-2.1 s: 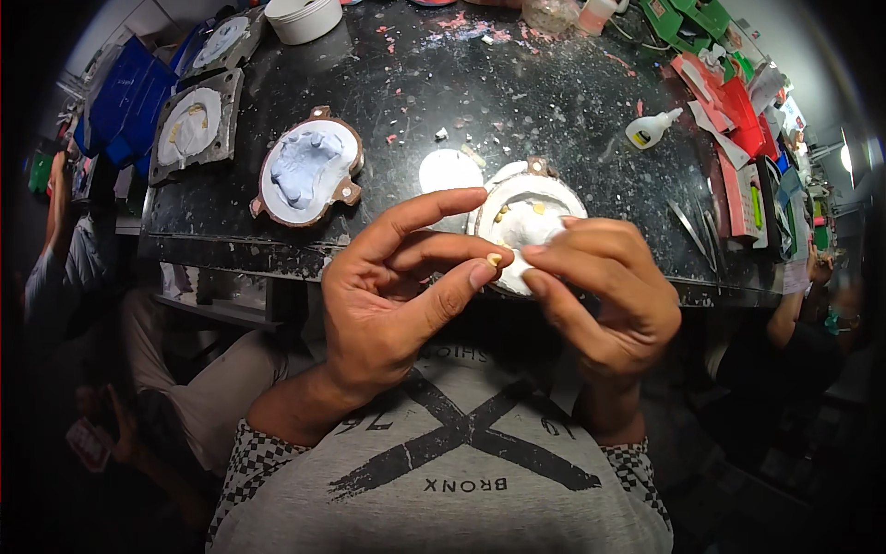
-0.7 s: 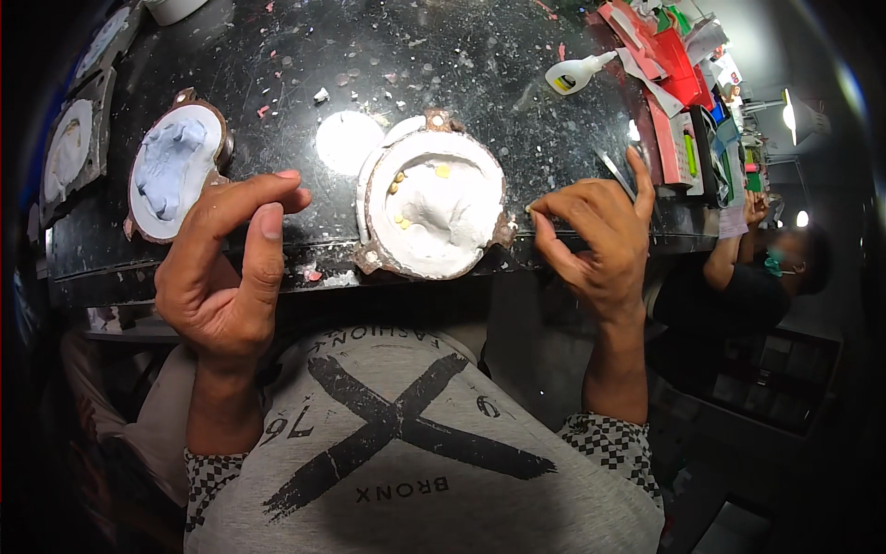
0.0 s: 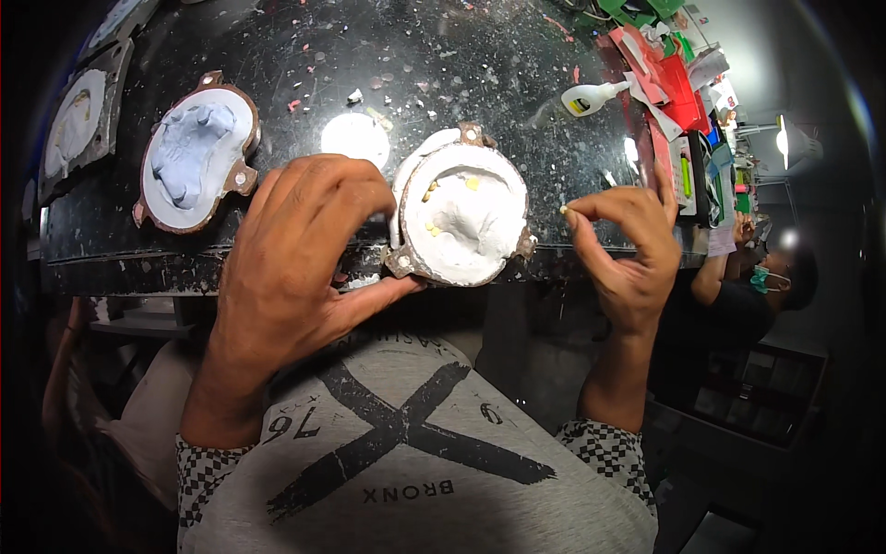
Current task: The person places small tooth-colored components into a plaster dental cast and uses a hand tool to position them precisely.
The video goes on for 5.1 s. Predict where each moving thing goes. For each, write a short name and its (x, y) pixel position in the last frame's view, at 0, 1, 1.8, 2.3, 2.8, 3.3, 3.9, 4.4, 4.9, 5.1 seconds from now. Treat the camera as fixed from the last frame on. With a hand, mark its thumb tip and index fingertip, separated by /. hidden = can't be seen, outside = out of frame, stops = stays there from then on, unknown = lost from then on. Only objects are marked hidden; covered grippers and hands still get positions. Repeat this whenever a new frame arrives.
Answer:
metal dental flask with white plaster mold: (464, 213) (453, 216) (461, 215) (457, 216) (468, 211) (465, 194) stops
thin metal dental hand tool: hidden hidden hidden hidden (616, 189) (726, 219) (591, 177) (586, 175) (587, 187) (581, 182)
small yellowish artificial tooth: (563, 211) (471, 180) (476, 182) (480, 175) (483, 168) stops
left hand: (394, 280)/(390, 199) (412, 278)/(398, 223) (413, 279)/(404, 222) (407, 281)/(399, 221) (429, 308)/(416, 152) (362, 209)/(397, 123) (377, 235)/(402, 171) (379, 234)/(399, 174) stops
right hand: (569, 219)/(572, 214) (497, 184)/(509, 180) (510, 200)/(496, 187) (497, 204)/(480, 184) (622, 204)/(627, 191) (758, 208)/(753, 188) (535, 175)/(534, 148) (530, 178)/(530, 161) (528, 185)/(530, 167) (523, 186)/(523, 164)

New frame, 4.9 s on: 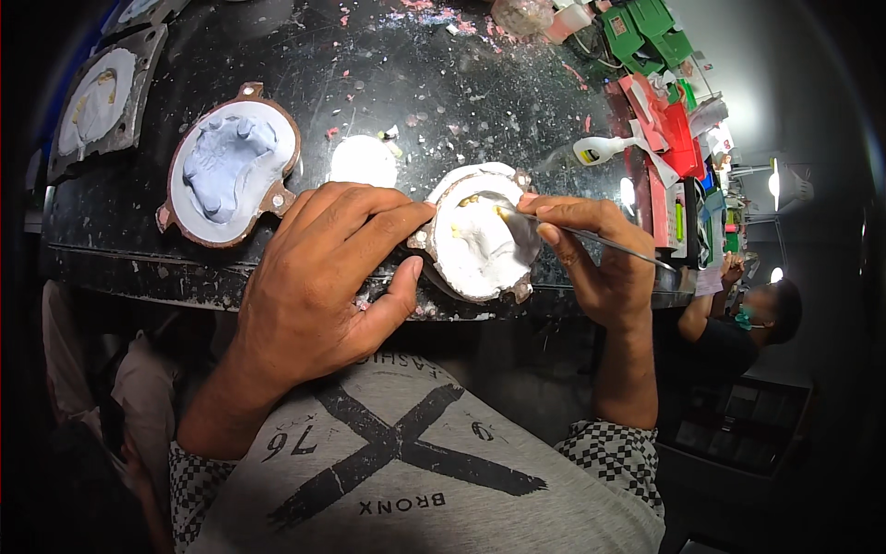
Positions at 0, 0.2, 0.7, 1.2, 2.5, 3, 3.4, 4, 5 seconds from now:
metal dental flask with white plaster mold: (480, 235) (477, 236) (483, 236) (482, 248) (443, 229) (428, 245) (427, 244) (426, 243) (434, 243)
thin metal dental hand tool: (592, 237) (588, 233) (652, 253) (681, 294) (625, 232) stops
small yellowish artificial tooth: (501, 212) (501, 212) (501, 212) (501, 212) (501, 212) (430, 203) (427, 202) (421, 199) (530, 193)
left hand: (398, 264)/(427, 212) (395, 265)/(423, 213) (398, 267)/(408, 226) (460, 347)/(422, 194) (442, 285)/(420, 114) (400, 263)/(413, 172) (388, 234)/(394, 208) (372, 234)/(368, 211) (362, 237)/(363, 218)
right hand: (537, 228)/(541, 213) (533, 229)/(535, 210) (648, 238)/(657, 228) (691, 283)/(684, 256) (494, 217)/(486, 200) (462, 224)/(443, 200) (450, 222)/(439, 196) (454, 217)/(435, 200) (541, 202)/(543, 189)

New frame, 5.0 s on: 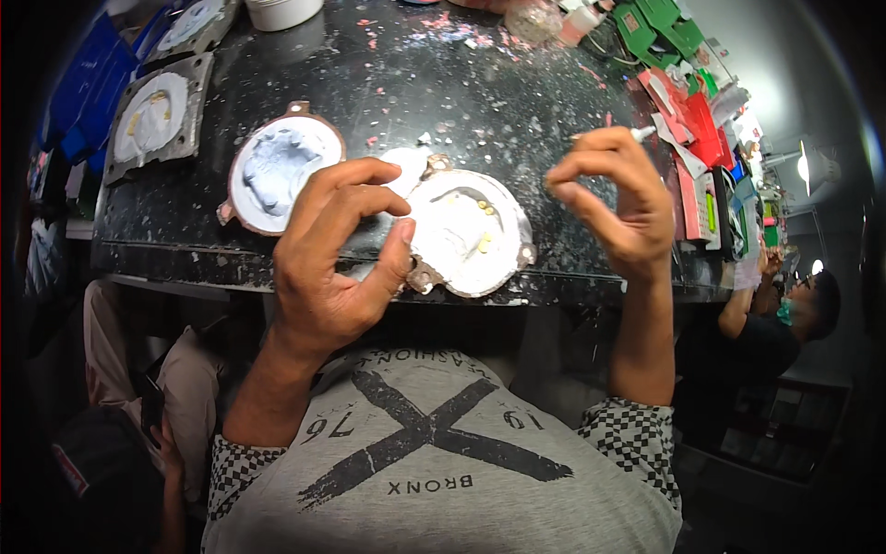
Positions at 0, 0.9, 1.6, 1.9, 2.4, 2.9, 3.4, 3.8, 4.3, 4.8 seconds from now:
small yellowish artificial tooth: (548, 184) (608, 244) (607, 249) (614, 240) (611, 245) (582, 255) (580, 255) (579, 255) (597, 250) (471, 202)
left hand: (399, 228)/(399, 210) (390, 220)/(390, 206) (439, 218)/(441, 196) (442, 206)/(435, 189) (425, 193)/(448, 188) (383, 223)/(397, 203) (376, 237)/(388, 220) (376, 237)/(385, 219) unknown
right hand: (559, 192)/(559, 179) (614, 250)/(620, 242) (615, 251)/(619, 247) (617, 243)/(621, 241) (614, 246)/(617, 240) (582, 259)/(586, 253) (585, 261)/(589, 252) (585, 258)/(588, 251) (596, 258)/(602, 250) (490, 211)/(491, 199)

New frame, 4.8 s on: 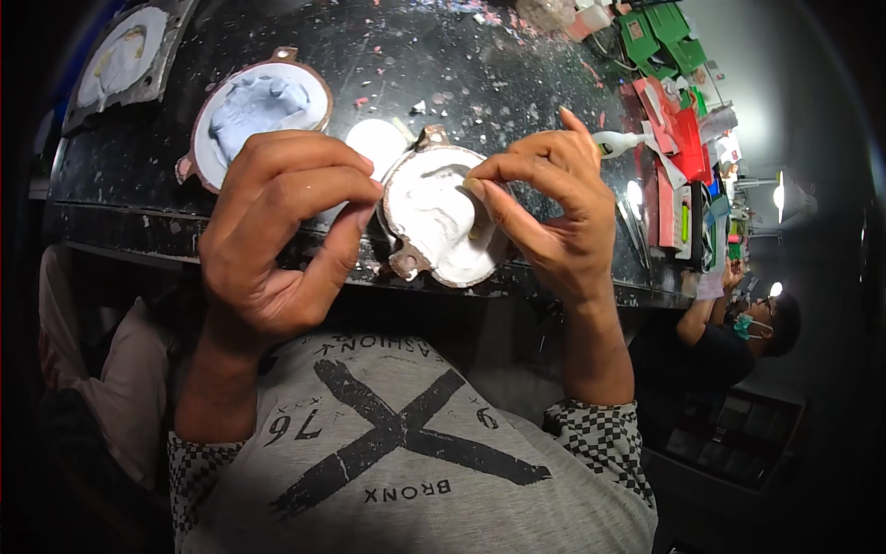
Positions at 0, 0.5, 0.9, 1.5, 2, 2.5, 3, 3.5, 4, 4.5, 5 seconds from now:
small yellowish artificial tooth: (467, 181) (446, 177) stops
small yellowish artificial tooth: hidden hidden hidden hidden hidden hidden (441, 264) (508, 256) (551, 250) (563, 252) (555, 249)
left hand: (348, 208)/(362, 188) (354, 207)/(370, 187) (355, 206)/(368, 190) (357, 207)/(371, 190) (360, 209)/(373, 191) (362, 212)/(380, 192) (398, 268)/(421, 234) (419, 266)/(439, 244) (415, 292)/(439, 191) (307, 174)/(324, 127) (306, 209)/(329, 156)
right hand: (477, 193)/(480, 180) (468, 191)/(465, 176) (494, 203)/(477, 182) (491, 205)/(469, 183) (495, 205)/(471, 184) (483, 188)/(470, 178) (501, 282)/(552, 248) (461, 286)/(475, 249) (546, 254)/(562, 243) (567, 259)/(572, 256) (564, 253)/(568, 248)

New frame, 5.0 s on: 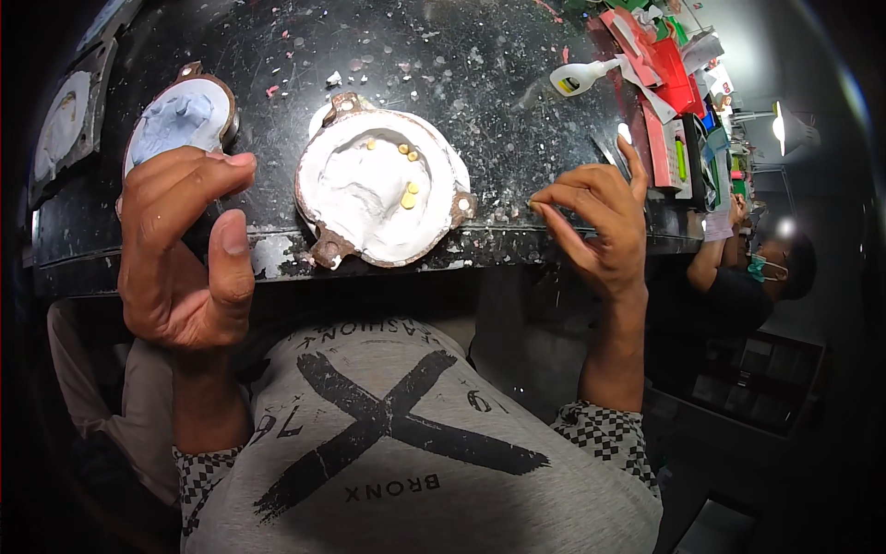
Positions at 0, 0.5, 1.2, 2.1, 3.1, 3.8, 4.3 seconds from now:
metal dental flask with white plaster mold: (377, 188) (377, 188) (375, 190) (371, 192) (370, 190) (354, 199) (356, 191)
small yellowish artificial tooth: (530, 205) (538, 208) (385, 146) (400, 153) hidden hidden hidden
left hand: (218, 218)/(229, 160) (238, 220)/(237, 175) (334, 239)/(326, 201) (325, 235)/(319, 207) (320, 241)/(320, 199) (375, 272)/(345, 167) (389, 252)/(377, 160)
right hand: (542, 208)/(544, 202) (549, 213)/(549, 204) (408, 145)/(399, 134) (448, 171)/(410, 155) (427, 163)/(405, 146) (626, 230)/(607, 244) (599, 224)/(591, 205)

